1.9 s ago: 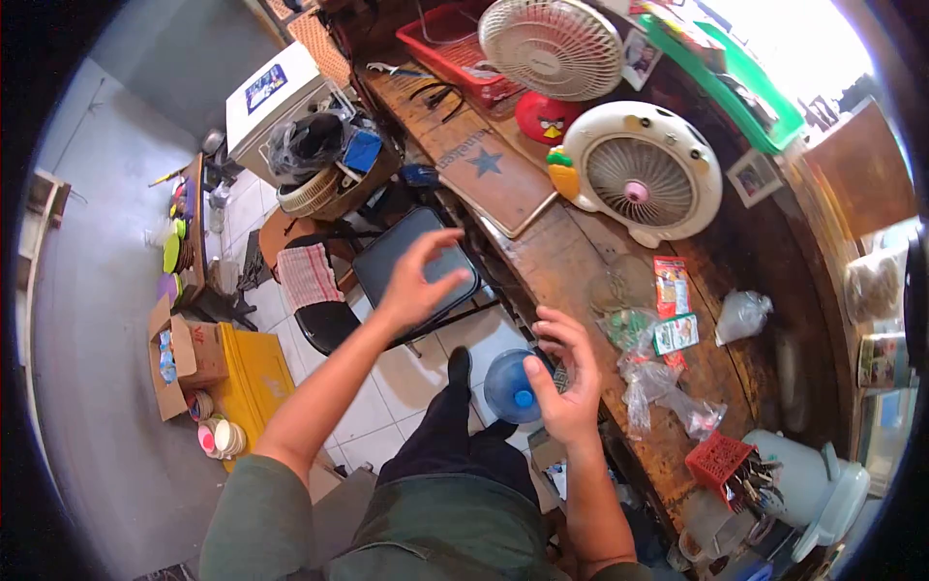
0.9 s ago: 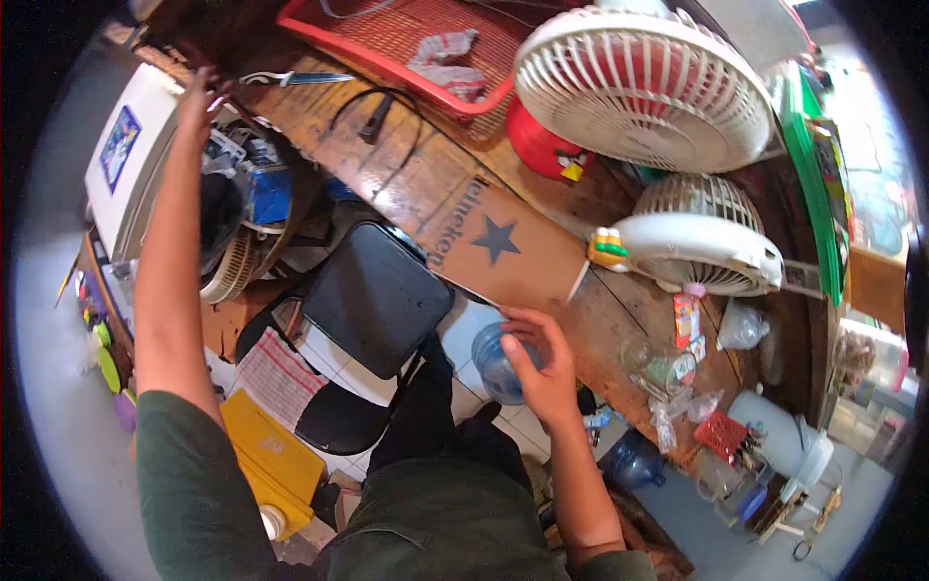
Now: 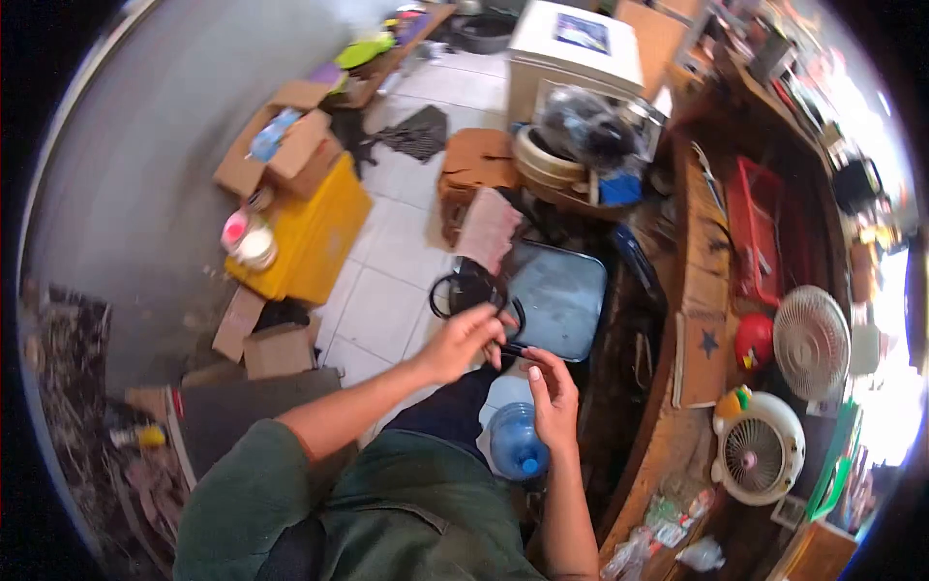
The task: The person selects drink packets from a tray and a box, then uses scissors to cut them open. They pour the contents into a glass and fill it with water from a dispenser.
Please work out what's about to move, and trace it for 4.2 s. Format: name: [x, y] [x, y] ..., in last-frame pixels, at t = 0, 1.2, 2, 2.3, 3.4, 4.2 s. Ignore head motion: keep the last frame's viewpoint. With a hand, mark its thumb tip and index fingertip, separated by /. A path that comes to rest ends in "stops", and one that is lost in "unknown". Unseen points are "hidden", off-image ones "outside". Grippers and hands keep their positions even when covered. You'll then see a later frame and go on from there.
black scissors: [479, 308] [267, 228] [317, 111] [318, 97] [322, 86] [315, 86]
left hand: [497, 323]/[511, 325] [248, 254]/[248, 261] [263, 135]/[262, 141] [288, 126]/[291, 120] [277, 148]/[274, 145] [254, 157]/[254, 159]
right hand: [530, 367]/[529, 352] [269, 244]/[273, 242] [313, 125]/[313, 120] [314, 109]/[315, 105] [325, 89]/[323, 89] [319, 89]/[316, 90]

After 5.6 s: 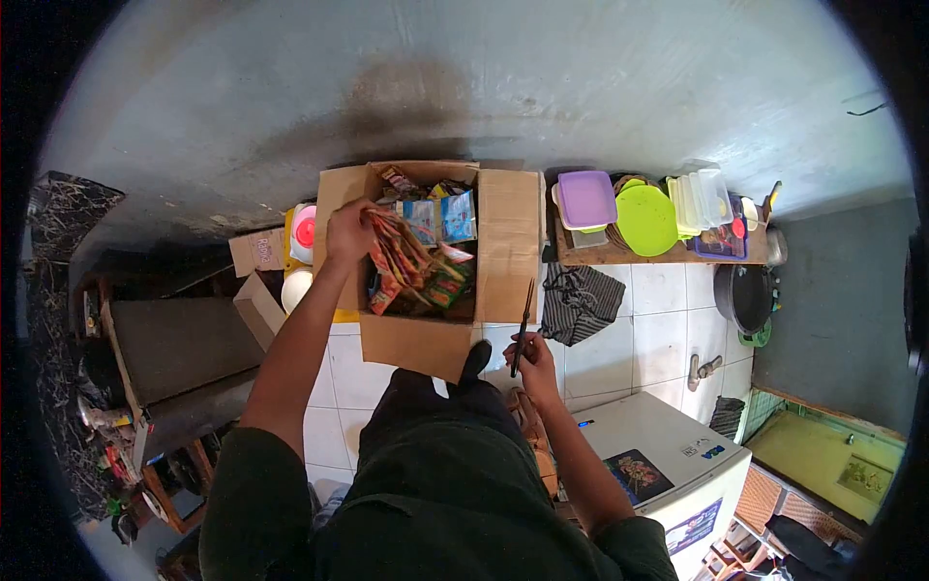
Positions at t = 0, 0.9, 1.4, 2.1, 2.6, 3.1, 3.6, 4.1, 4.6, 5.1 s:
black scissors: [521, 331] [521, 329] [515, 330] [514, 332] [516, 336] [512, 331] [526, 337] [480, 334] [460, 316] [429, 346]
blue NutriSari drink packet: hidden hidden hidden hidden hidden hidden hidden [423, 343] [408, 341] [341, 308]
blue NutriSari drink packet: hidden hidden hidden hidden hidden hidden hidden [440, 313] [430, 298] [415, 288]
bunch of red-orange sachet strips: [399, 257] [411, 210] stops
left hand: [365, 215]/[374, 207] [402, 282]/[390, 275] [407, 275]/[388, 269] [398, 272]/[385, 266] [415, 307]/[393, 295] [439, 301]/[433, 290] [427, 282]/[428, 284] [407, 342]/[420, 330] [405, 348]/[403, 330] [349, 308]/[346, 298]
right hand: [513, 352]/[514, 339] [511, 349]/[513, 339] [508, 353]/[508, 339] [507, 352]/[508, 342] [508, 359]/[510, 346] [504, 353]/[506, 341] [518, 360]/[520, 347] [464, 347]/[472, 342] [428, 325]/[439, 320] [413, 350]/[420, 353]

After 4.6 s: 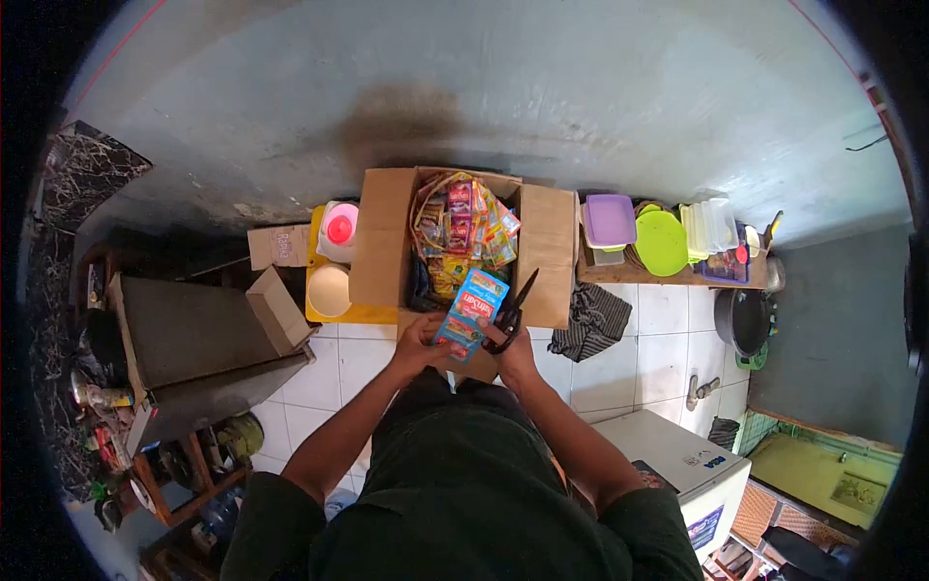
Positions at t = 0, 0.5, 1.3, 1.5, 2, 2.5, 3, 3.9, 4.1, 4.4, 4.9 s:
black scissors: [511, 314] [476, 341] [471, 329] [473, 331] [465, 326] [463, 322] [470, 322] [498, 315] [537, 319] [577, 322] [486, 298]
blue NutriSari drink packet: [459, 336] [393, 300] [420, 282] [412, 268] [423, 277] [422, 280] [431, 286] [462, 319] [500, 328] [542, 332] [450, 332]
blue NutriSari drink packet: [480, 296] [469, 285] [449, 266] [443, 261] [458, 270] [462, 269] [466, 275] [484, 290] [484, 290] [451, 297] [383, 310]
left hand: [455, 342]/[452, 326] [402, 300]/[397, 291] [428, 279]/[419, 269] [418, 266]/[409, 256] [430, 277]/[422, 266] [432, 283]/[426, 271] [443, 290]/[435, 278] [459, 315]/[453, 307] [464, 299]/[459, 293] [483, 302]/[485, 292] [384, 311]/[384, 311]
right hand: [481, 320]/[489, 317] [461, 345]/[466, 349] [469, 342]/[468, 345] [472, 348]/[465, 344] [461, 341]/[455, 343] [454, 334]/[460, 344] [458, 326]/[466, 336] [475, 316]/[483, 308] [510, 328]/[520, 326] [551, 329]/[559, 328] [461, 323]/[469, 311]

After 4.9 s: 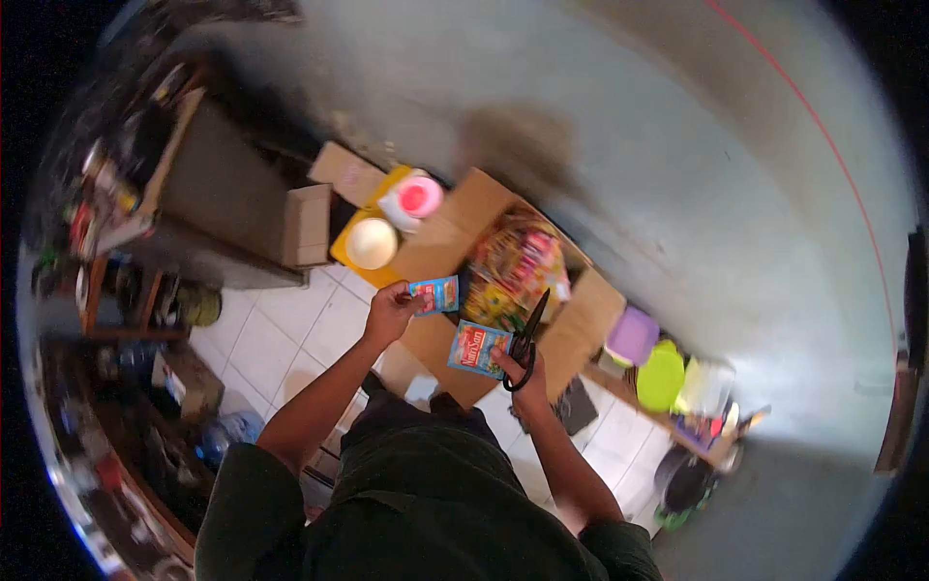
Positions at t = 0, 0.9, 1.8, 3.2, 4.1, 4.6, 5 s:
black scissors: [525, 341] [141, 342] [94, 390] [87, 237] [88, 240] [79, 244] [84, 254]
blue NutriSari drink packet: [479, 350] [147, 374] [103, 413] [84, 258] [87, 251] [78, 261] [82, 275]
blue NutriSari drink packet: [434, 296] [134, 395] [115, 450] [72, 277] [86, 235] stops
left hand: [427, 296]/[425, 296] [140, 396]/[147, 388] [120, 457]/[122, 460] [69, 276]/[70, 276] [83, 241]/[82, 235] [73, 267]/[76, 262] [81, 288]/[82, 288]
right hand: [494, 349]/[503, 343] [144, 367]/[147, 360] [99, 405]/[99, 402] [83, 252]/[88, 247] [85, 247]/[90, 245] [77, 258]/[80, 252] [84, 270]/[86, 262]

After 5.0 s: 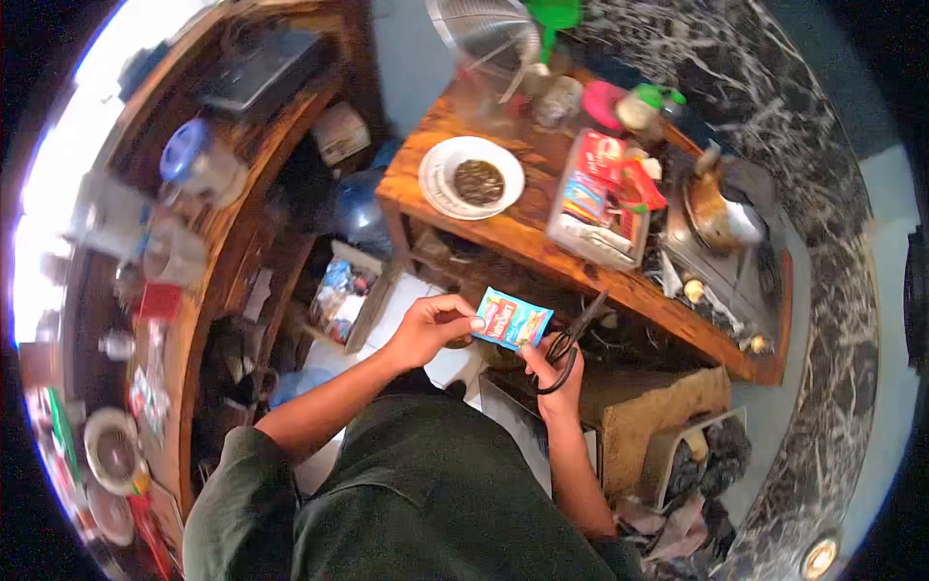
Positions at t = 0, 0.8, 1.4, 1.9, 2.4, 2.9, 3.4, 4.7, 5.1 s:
black scissors: [566, 343] [240, 430] [205, 438] [223, 380] [261, 291] [285, 311] [245, 313] stops
blue NutriSari drink packet: [511, 321] [245, 452] [211, 455] [227, 407] [249, 316] [222, 297] [215, 283] [234, 296] [238, 305]
left hand: [479, 326]/[477, 327] [242, 454]/[247, 445] [206, 457]/[211, 450] [221, 409]/[230, 405] [256, 325]/[254, 311] [217, 301]/[220, 292] [212, 286]/[217, 277] [233, 305]/[239, 297] [236, 309]/[242, 301]
right hand: [524, 346]/[544, 342] [253, 446]/[256, 427] [217, 448]/[219, 432] [230, 401]/[243, 384] [253, 306]/[271, 289] [285, 322]/[301, 304] [248, 327]/[272, 321] stops

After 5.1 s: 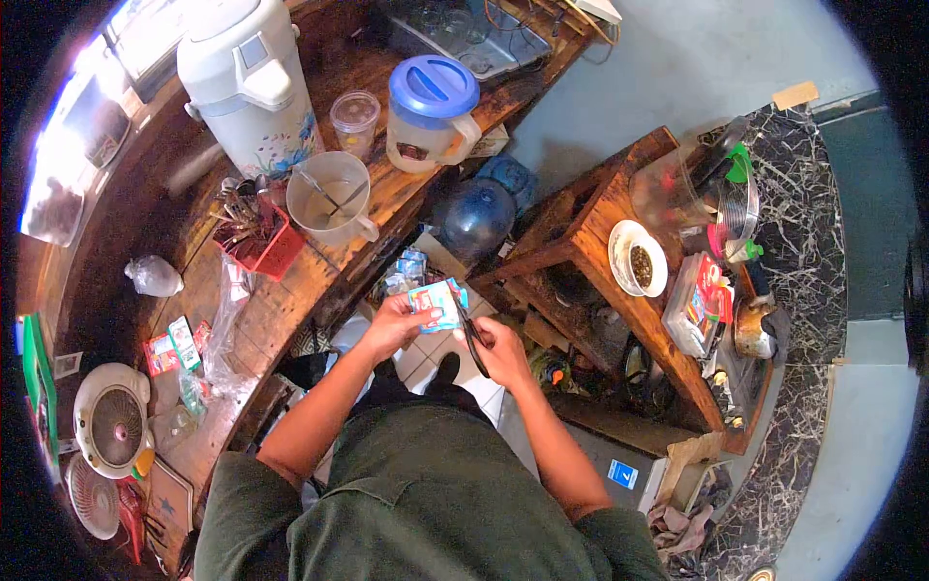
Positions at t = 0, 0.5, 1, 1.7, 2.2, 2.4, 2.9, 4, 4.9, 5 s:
black scissors: [469, 330] [474, 328] [472, 320] [266, 323] [264, 315] stops
blue NutriSari drink packet: [437, 306] [432, 321] [387, 371] [256, 510] [219, 515] [212, 523] [215, 508] [419, 410] hidden hidden
clear glass mug: [174, 426] [174, 426] [174, 426] [174, 426] [174, 426] [172, 418] [236, 470] [444, 421] [460, 424] [448, 428]
left hand: [437, 312]/[441, 303] [435, 326]/[436, 319] [387, 376]/[381, 370] [254, 515]/[244, 505] [216, 519]/[209, 512] [212, 529]/[203, 522] [215, 509]/[212, 504] [434, 429]/[432, 420] [456, 436]/[456, 430] [437, 437]/[439, 431]
right hand: [458, 334]/[476, 340] [468, 333]/[484, 337] [468, 334]/[483, 326] [273, 334]/[264, 318] [184, 456]/[170, 425] [186, 454]/[192, 434] [251, 494]/[257, 484] [447, 448]/[471, 435] [462, 451]/[474, 436] [449, 456]/[458, 440]

